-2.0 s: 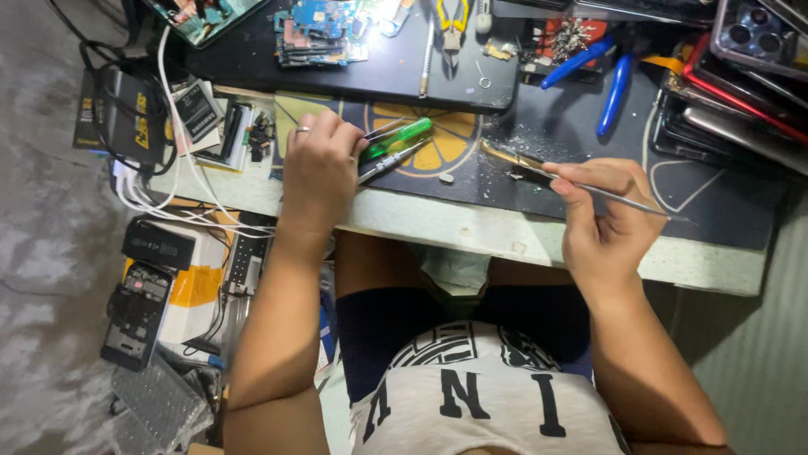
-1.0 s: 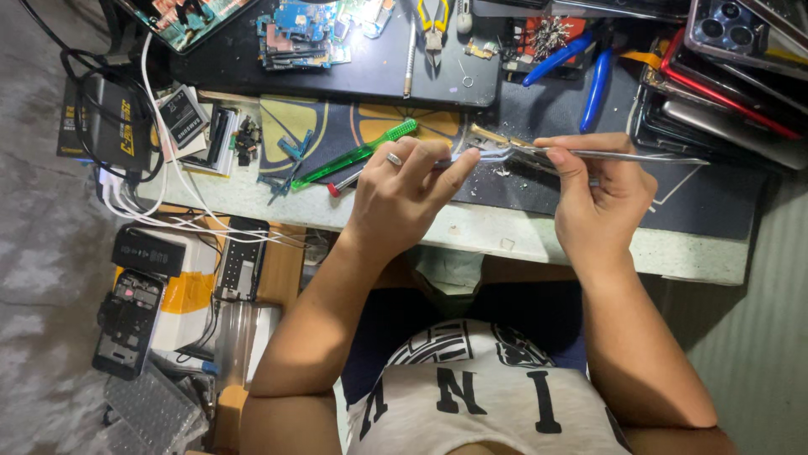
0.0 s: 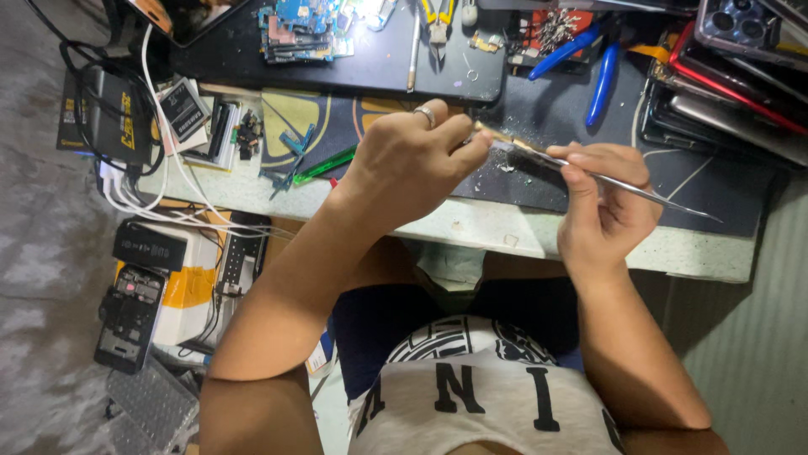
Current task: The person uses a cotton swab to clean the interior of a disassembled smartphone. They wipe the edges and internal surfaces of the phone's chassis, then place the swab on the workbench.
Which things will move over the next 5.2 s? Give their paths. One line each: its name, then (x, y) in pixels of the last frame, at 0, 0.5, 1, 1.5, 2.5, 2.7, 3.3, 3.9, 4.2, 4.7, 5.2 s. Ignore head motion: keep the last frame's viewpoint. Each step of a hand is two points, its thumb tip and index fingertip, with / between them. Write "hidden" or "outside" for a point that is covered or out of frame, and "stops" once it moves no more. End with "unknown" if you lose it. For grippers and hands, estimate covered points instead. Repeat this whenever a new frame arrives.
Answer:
gold smartphone chassis: (530, 149) (530, 144) (537, 144) (537, 140) (525, 156) (526, 154) (528, 153) (538, 163) (546, 159) (549, 161) (521, 154)
thin metal pry tool: (621, 185) (583, 206) (529, 229) (617, 169) (626, 159) (625, 157) (624, 156) (731, 240) (624, 246) (563, 248) (566, 237)
light blue curved tweezers: (475, 139) (487, 142) (494, 140) (487, 134) (506, 162) (509, 166) (513, 160) hidden hidden hidden hidden
left hand: (468, 145)/(480, 135) (468, 146)/(480, 131) (470, 144)/(480, 132) (453, 142)/(482, 124) (482, 177)/(502, 160) (487, 180)/(504, 167) (489, 173)/(503, 158) (489, 165)/(487, 169) (486, 163)/(487, 170) (490, 162)/(491, 168) (479, 175)/(477, 166)
right hand: (568, 161)/(578, 158) (561, 176)/(564, 174) (515, 192)/(533, 189) (571, 146)/(579, 153) (573, 152)/(581, 160) (570, 143)/(580, 154) (570, 145)/(577, 151) (665, 202)/(681, 202) (601, 213)/(616, 213) (552, 213)/(564, 212) (550, 192)/(557, 197)

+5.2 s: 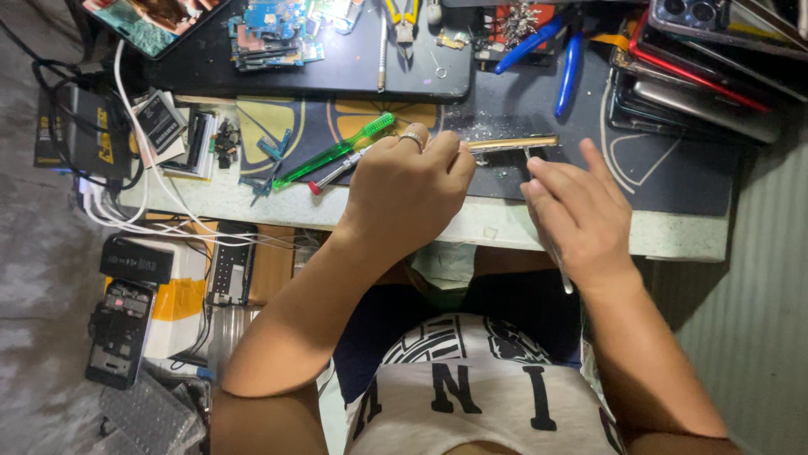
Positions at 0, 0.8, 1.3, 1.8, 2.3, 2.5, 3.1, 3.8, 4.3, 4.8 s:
gold smartphone chassis: (496, 144) (482, 137) (478, 134) (479, 134) (504, 134) (512, 136) (509, 137) (512, 133) (512, 135) (491, 145)
thin metal pry tool: (547, 225) (604, 109) (587, 119) (600, 107) (601, 122) (670, 155) (573, 221) (544, 209) (610, 187) (628, 160)
light blue curved tweezers: hidden (448, 149) (438, 172) (471, 151) (508, 141) hidden hidden hidden hidden hidden
left hand: (456, 167)/(453, 159) (443, 167)/(462, 142) (436, 189)/(464, 153) (465, 176)/(486, 145) (494, 156)/(499, 139) (491, 157)/(496, 143) (492, 162)/(498, 145) (495, 165)/(498, 155) (497, 161)/(495, 156) (494, 186)/(503, 167)
right hand: (529, 181)/(536, 185) (545, 131)/(557, 135) (540, 124)/(555, 127) (540, 125)/(555, 127) (540, 133)/(551, 134) (597, 151)/(610, 149) (542, 185)/(559, 189) (538, 178)/(547, 194) (567, 165)/(585, 163) (559, 154)/(570, 157)

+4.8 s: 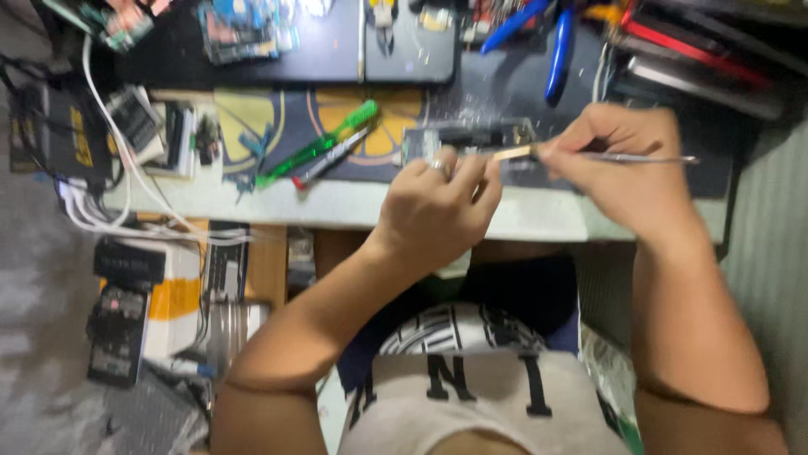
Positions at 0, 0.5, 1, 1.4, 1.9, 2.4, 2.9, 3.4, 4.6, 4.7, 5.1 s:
gold smartphone chassis: (477, 147) (471, 149) (478, 140) (484, 135) (485, 127) (473, 139) (449, 135) (451, 145) (451, 144) (454, 135) (462, 122)
thin metal pry tool: (619, 158) (623, 137) (640, 160) (622, 178) (614, 171) (615, 163) (560, 196) (626, 211) (561, 170) (566, 160) (577, 137)
light blue curved tweezers: hidden (475, 175) (502, 149) (501, 144) hidden hidden hidden (464, 168) (386, 186) (368, 182) (382, 165)
left hand: (482, 188)/(489, 169) (475, 189)/(488, 166) (485, 171)/(491, 145) (483, 165)/(492, 140) (473, 153)/(488, 127) (465, 168)/(486, 143) (453, 172)/(473, 150) (464, 183)/(479, 156) (378, 208)/(385, 186) (363, 204)/(369, 185) (374, 183)/(383, 167)
right hand: (549, 153)/(559, 156) (550, 136)/(563, 142) (572, 145)/(584, 148) (570, 159)/(585, 159) (559, 149)/(571, 153) (553, 158)/(562, 154) (523, 179)/(539, 183) (563, 190)/(578, 191) (514, 152)/(514, 141) (517, 142)/(519, 138) (525, 126)/(525, 119)

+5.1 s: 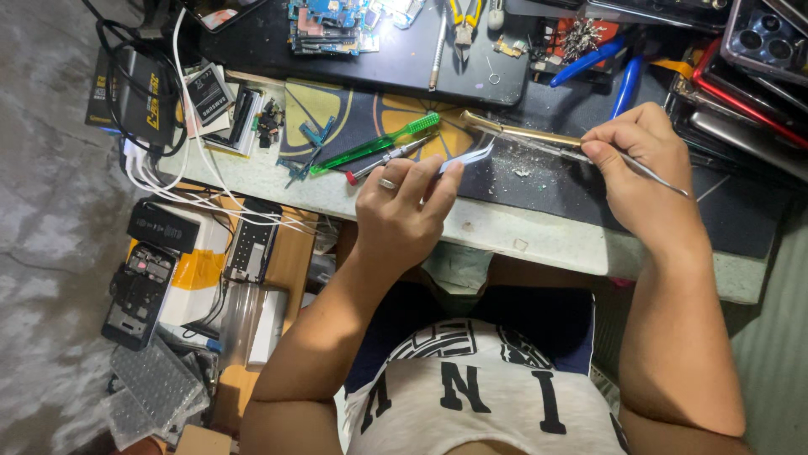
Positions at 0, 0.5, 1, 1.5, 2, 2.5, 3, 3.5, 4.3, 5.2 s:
gold smartphone chassis: (528, 134) (529, 130) (533, 128) (538, 132) (544, 129) (533, 141) (525, 147) (518, 152) (533, 130) (535, 127)
thin metal pry tool: (638, 166) (640, 163) (645, 162) (659, 173) (593, 192) (589, 194) (597, 183) (572, 203) (595, 144) (620, 128)
light blue curved tweezers: (454, 162) (466, 148) (482, 131) (495, 127) (498, 137) (501, 148) (491, 156) (494, 160) (468, 150) (476, 136)
left hand: (442, 178)/(457, 163) (458, 169)/(468, 148) (470, 144)/(477, 129) (461, 140)/(462, 148) (477, 154)/(477, 159) (477, 173)/(476, 177) (473, 183)/(471, 188) (474, 180)/(472, 185) (437, 173)/(464, 141) (455, 157)/(479, 127)
right hand: (586, 147)/(587, 141) (586, 144)/(588, 139) (595, 142)/(595, 141) (609, 148)/(617, 121) (545, 167)/(561, 166) (539, 177)/(548, 170) (540, 173)/(568, 165) (527, 179)/(548, 171) (551, 128)/(576, 132) (562, 114)/(590, 121)

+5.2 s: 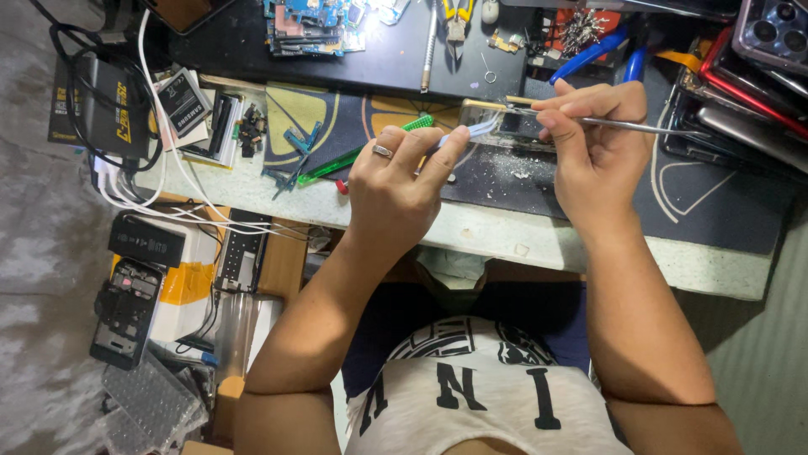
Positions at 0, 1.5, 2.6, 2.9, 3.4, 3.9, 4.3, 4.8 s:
gold smartphone chassis: (520, 124) (516, 124) (522, 159) (518, 146) (547, 155) (569, 149) stops
thin metal pry tool: (606, 123) (604, 121) (498, 109) (479, 198) (443, 169) (464, 211) (473, 207) (485, 213)
light blue curved tweezers: (460, 135) (376, 129) (359, 142) stops
left hand: (440, 157)/(463, 126) (364, 136)/(367, 113) (507, 123)/(499, 111) (504, 156)/(505, 146) (486, 155)/(482, 146) (509, 163)/(511, 161) (516, 164)/(516, 157) (521, 170)/(508, 177)
right hand: (547, 110)/(576, 116) (539, 106)/(567, 114) (508, 180)/(522, 155) (512, 176)/(517, 146) (560, 155)/(561, 137) (578, 131)/(580, 122) (576, 131)/(579, 125) (574, 136)/(582, 131)

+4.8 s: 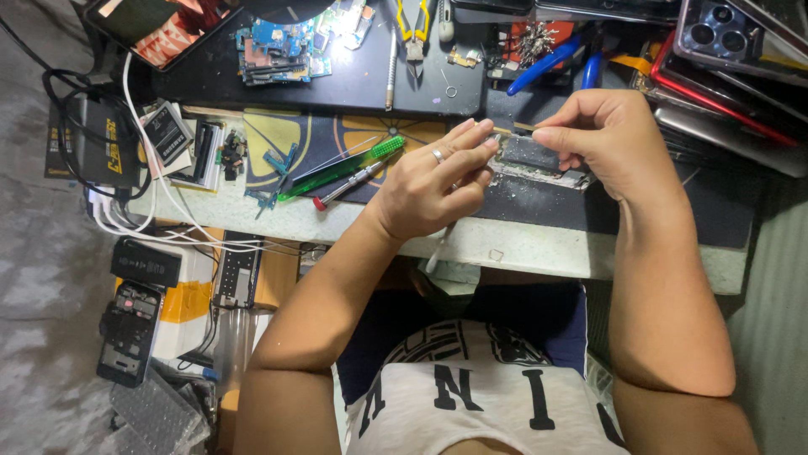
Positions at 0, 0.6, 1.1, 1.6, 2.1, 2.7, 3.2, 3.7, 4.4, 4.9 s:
gold smartphone chassis: (537, 153) (530, 155) (529, 157) (523, 158) (522, 160) (510, 162) (511, 161) (501, 168) (502, 177) (497, 187)
thin metal pry tool: (454, 217) (476, 222) (480, 221) (479, 220) (467, 192) (476, 196) (484, 199) (451, 243) (452, 255) hidden
left hand: (485, 174)/(473, 181) (494, 170)/(479, 188) (494, 172)/(484, 180) (491, 179)/(484, 177) (490, 161)/(483, 158) (482, 155)/(492, 147) (486, 174)/(480, 169) (480, 201)/(459, 202) (476, 210)/(469, 201) (465, 221)/(473, 213)
right hand: (538, 138)/(546, 133) (535, 140)/(545, 140) (533, 139)/(545, 142) (528, 140)/(540, 144) (532, 148)/(544, 153) (525, 159)/(537, 159) (521, 156)/(531, 154) (506, 176)/(518, 177) (503, 185)/(522, 183) (490, 204)/(504, 196)

